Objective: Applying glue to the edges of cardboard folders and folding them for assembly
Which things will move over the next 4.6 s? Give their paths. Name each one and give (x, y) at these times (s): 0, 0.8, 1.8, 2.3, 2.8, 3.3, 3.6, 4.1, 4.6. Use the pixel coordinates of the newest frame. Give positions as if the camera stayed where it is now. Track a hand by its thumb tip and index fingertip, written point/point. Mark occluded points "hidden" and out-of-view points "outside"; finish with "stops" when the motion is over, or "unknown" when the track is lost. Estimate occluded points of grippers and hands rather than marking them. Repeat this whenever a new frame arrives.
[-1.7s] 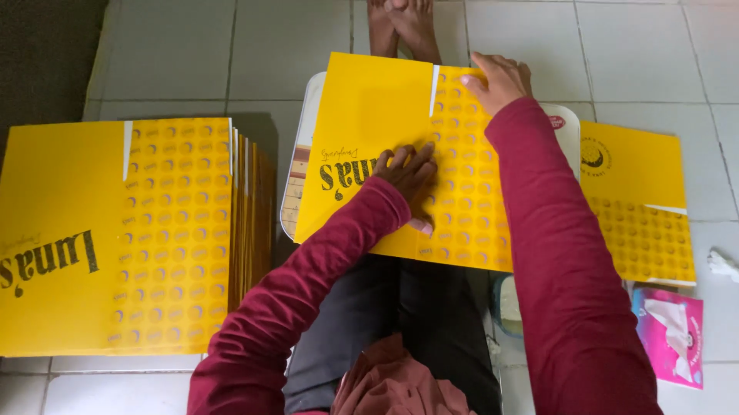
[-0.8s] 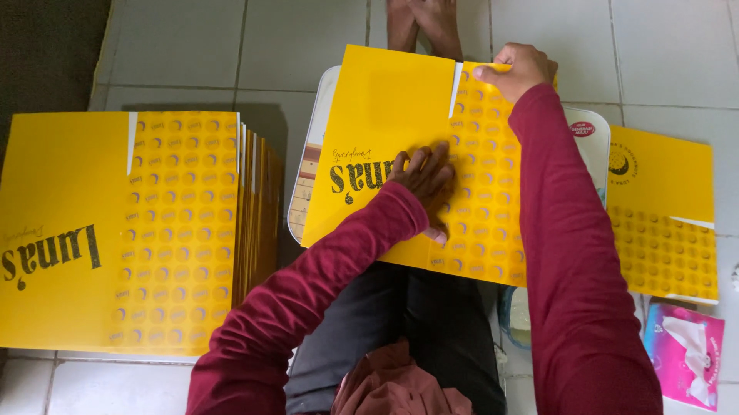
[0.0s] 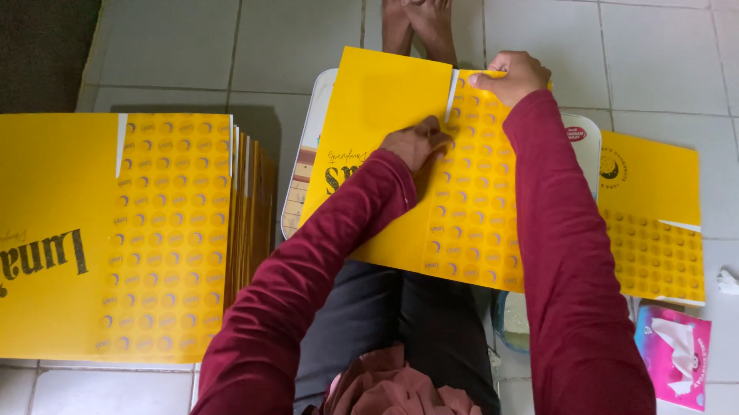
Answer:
yellow cardboard folder: (425, 168) (425, 169) (411, 187) (414, 176) (419, 177) stops
small white tissue wad: hidden hidden hidden (491, 357) (412, 233) (420, 216) (427, 184) (422, 216) (433, 150)
left hand: (440, 149)/(446, 142) (446, 161)/(453, 136) (435, 164)/(411, 156) (431, 156)/(435, 141) (433, 158)/(440, 145) (432, 148)/(443, 143) (415, 152)/(444, 143) (419, 150)/(446, 132) (423, 152)/(444, 129)
right hand: (467, 77)/(489, 74) (589, 165)/(584, 156) (535, 364)/(532, 358) (499, 368)/(495, 359) (434, 237)/(413, 232) (440, 233)/(417, 217) (453, 197)/(426, 183) (439, 228)/(424, 215) (443, 178)/(430, 158)

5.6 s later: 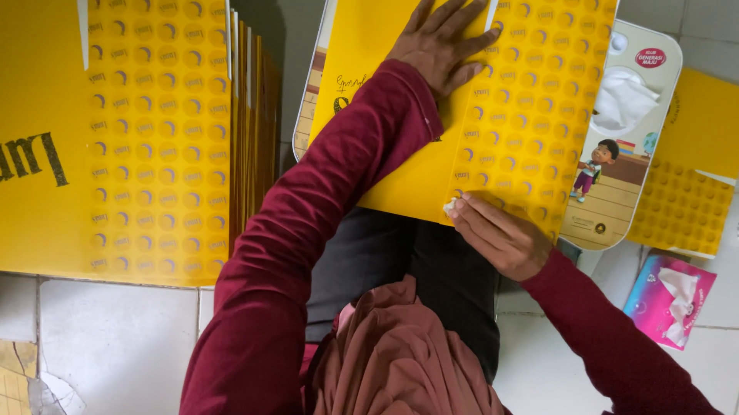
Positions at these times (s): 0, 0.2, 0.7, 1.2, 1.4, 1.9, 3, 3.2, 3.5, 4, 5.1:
yellow cardboard folder: (456, 92) (455, 90) (458, 89) (454, 71) stops
small white tissue wad: (451, 207) (451, 209) (454, 200) (463, 178) (458, 178) (461, 176) (465, 101) (452, 138) (451, 157) (462, 87) (464, 101)
left hand: (485, 69)/(497, 30) (486, 125)/(499, 28) (482, 126)/(500, 20) (489, 98)/outside (483, 96)/outside (484, 96)/outside (493, 75)/outside (491, 48)/outside (480, 26)/outside (473, 27)/(493, 0) (470, 29)/outside
right hand: (463, 221)/(452, 213) (468, 225)/(453, 214) (459, 221)/(453, 202) (473, 197)/(463, 182) (471, 191)/(458, 178) (477, 176)/(464, 171) (474, 97)/(470, 100) (466, 136)/(459, 140) (465, 146)/(460, 151) (479, 89)/(466, 94) (479, 104)/(465, 104)

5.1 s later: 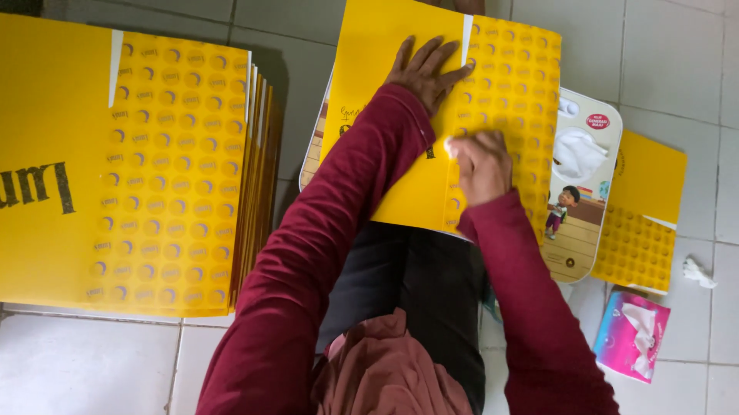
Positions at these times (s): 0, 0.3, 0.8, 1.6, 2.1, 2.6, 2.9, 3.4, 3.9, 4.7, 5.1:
small white tissue wad: (450, 148) (450, 216) (460, 94) (456, 113) (445, 181) (455, 132) (461, 85) (442, 224) (459, 89) (452, 185) (464, 84)
right hand: (463, 150)/(451, 150) (458, 216)/(451, 216) (472, 98)/(459, 99) (473, 114)/(456, 112) (456, 185)/(447, 184) (460, 137)/(457, 135) (477, 95)/(462, 91) (452, 219)/(443, 222) (476, 95)/(463, 90) (461, 189)/(459, 193) (471, 85)/(465, 85)

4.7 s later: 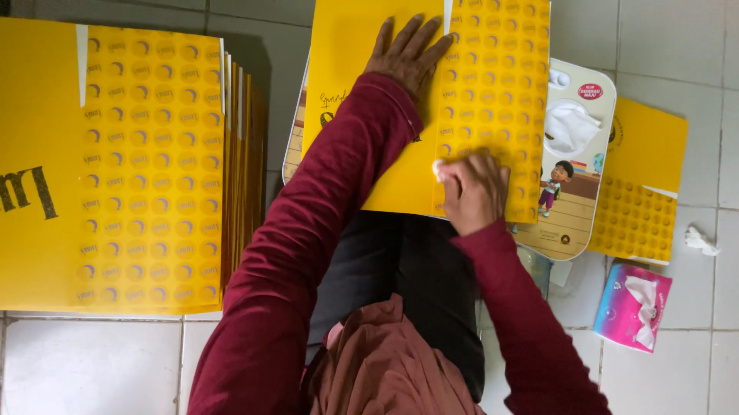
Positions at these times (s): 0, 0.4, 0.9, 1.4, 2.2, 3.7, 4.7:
small white tissue wad: (439, 169) (446, 65) (434, 213) (445, 64) (435, 175) (444, 62) (439, 85)
right hand: (448, 173)/(447, 177) (453, 65)/(447, 65) (444, 213)/(438, 217) (460, 75)/(449, 64) (443, 177)/(439, 178) (446, 65)/(444, 64) (444, 90)/(444, 98)

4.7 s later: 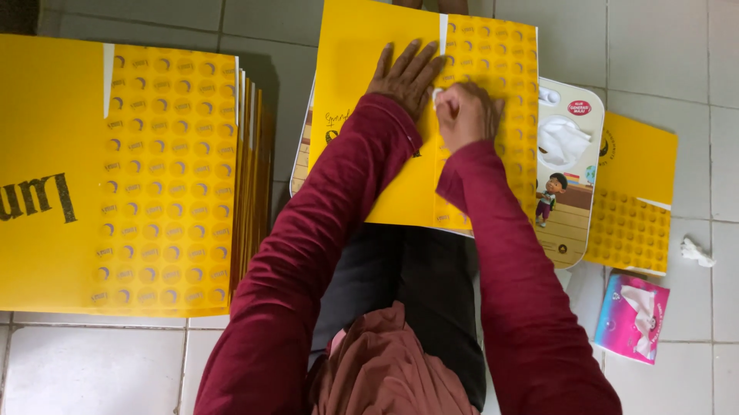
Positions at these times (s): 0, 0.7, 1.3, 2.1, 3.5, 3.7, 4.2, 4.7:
small white tissue wad: (439, 98) (433, 217) (442, 76) (438, 153) (442, 72) (441, 132) (438, 174) (443, 81)
right hand: (443, 103)/(444, 110) (437, 220)/(440, 225) (443, 85)/(446, 85) (441, 174)/(435, 153) (443, 102)/(441, 71) (441, 161)/(437, 131) (444, 196)/(436, 173) (437, 114)/(441, 81)

